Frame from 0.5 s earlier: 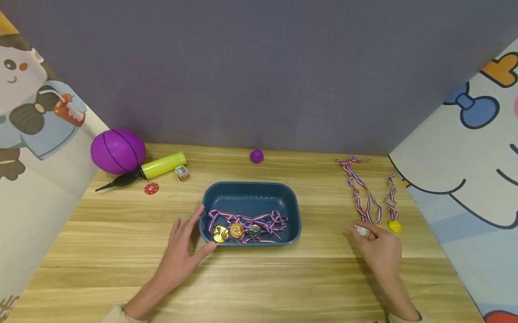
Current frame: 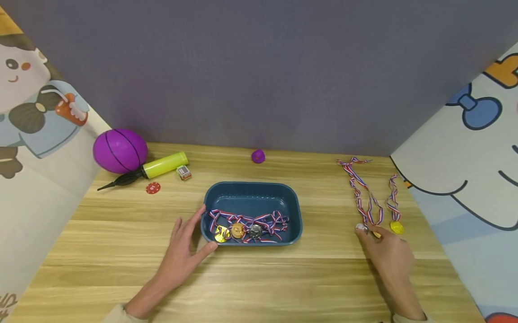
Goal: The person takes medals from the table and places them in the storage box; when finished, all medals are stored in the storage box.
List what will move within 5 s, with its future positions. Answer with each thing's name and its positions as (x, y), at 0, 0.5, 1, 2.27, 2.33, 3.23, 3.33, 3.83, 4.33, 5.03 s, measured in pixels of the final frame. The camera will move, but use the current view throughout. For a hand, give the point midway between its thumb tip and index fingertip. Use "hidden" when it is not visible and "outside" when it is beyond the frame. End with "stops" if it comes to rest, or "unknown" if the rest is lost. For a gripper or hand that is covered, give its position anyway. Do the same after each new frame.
silver medal with striped ribbon: (361, 228) (348, 229) (348, 229) hidden hidden (359, 204) (359, 203) (349, 193) (339, 184) (307, 178)
right hand: (368, 230) (352, 230) (350, 231) unknown

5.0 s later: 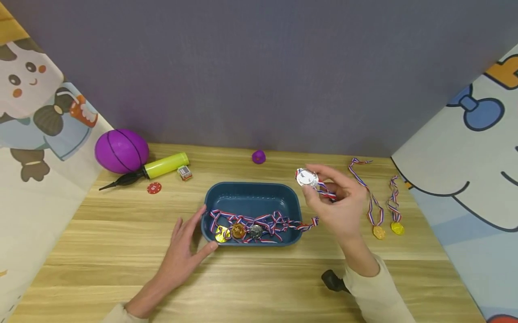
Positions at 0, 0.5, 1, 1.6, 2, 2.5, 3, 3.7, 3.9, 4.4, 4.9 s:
silver medal with striped ribbon: (307, 178) (270, 197) (264, 208) (272, 221) (272, 224) stops
right hand: (309, 179) (271, 199) (266, 210) (272, 224) (272, 226) (280, 221) (296, 219) (323, 221) (329, 223) (346, 227) (368, 230)

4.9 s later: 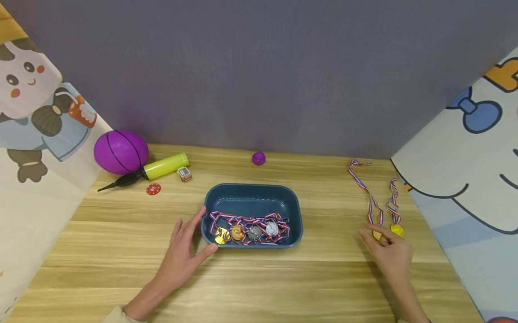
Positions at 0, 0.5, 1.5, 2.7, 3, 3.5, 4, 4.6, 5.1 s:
orange-gold medal with striped ribbon: (377, 235) (379, 234) (379, 231) (406, 219) (394, 213) (369, 209) (355, 206) (357, 188) (352, 177)
right hand: (368, 231) (385, 233) (385, 233) (410, 218) (400, 214) (372, 209) (358, 208) (361, 189) (355, 177)

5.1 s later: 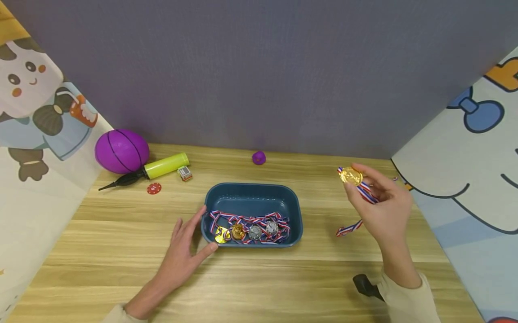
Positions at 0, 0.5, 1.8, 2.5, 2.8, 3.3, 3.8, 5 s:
orange-gold medal with striped ribbon: (351, 177) (338, 163) (263, 176) (256, 194) (253, 205) (248, 214) stops
right hand: (355, 177) (343, 163) (264, 176) (255, 197) (251, 208) (246, 218) (246, 219) (298, 209)

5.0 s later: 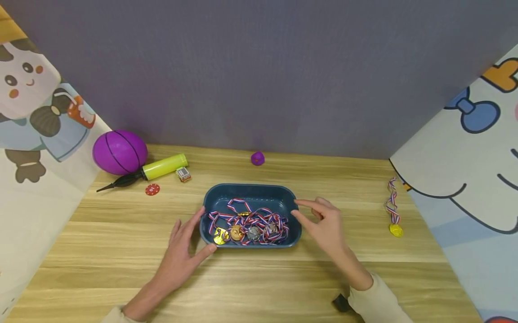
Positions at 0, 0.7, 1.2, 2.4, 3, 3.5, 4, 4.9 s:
yellow-gold medal with striped ribbon: (396, 231) (396, 231) hidden (397, 229) (396, 230) (392, 229) (392, 225) (399, 214)
right hand: (296, 210) (334, 211) (358, 214) (402, 225) (400, 231) (398, 232) (398, 228) (407, 215)

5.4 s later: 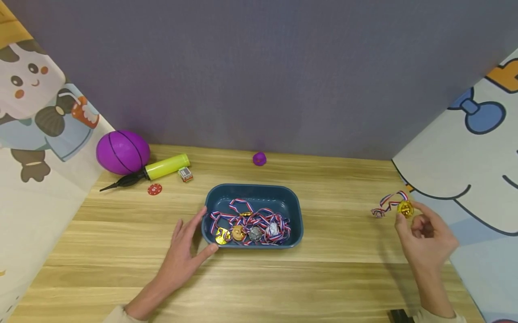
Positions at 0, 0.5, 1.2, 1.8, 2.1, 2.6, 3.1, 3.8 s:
yellow-gold medal with striped ribbon: (405, 209) (398, 202) (381, 192) (355, 181) (338, 181) (298, 191) (280, 209) (274, 214)
right hand: (413, 210) (407, 203) (388, 191) (360, 181) (344, 180) (300, 193) (279, 212) (280, 213)

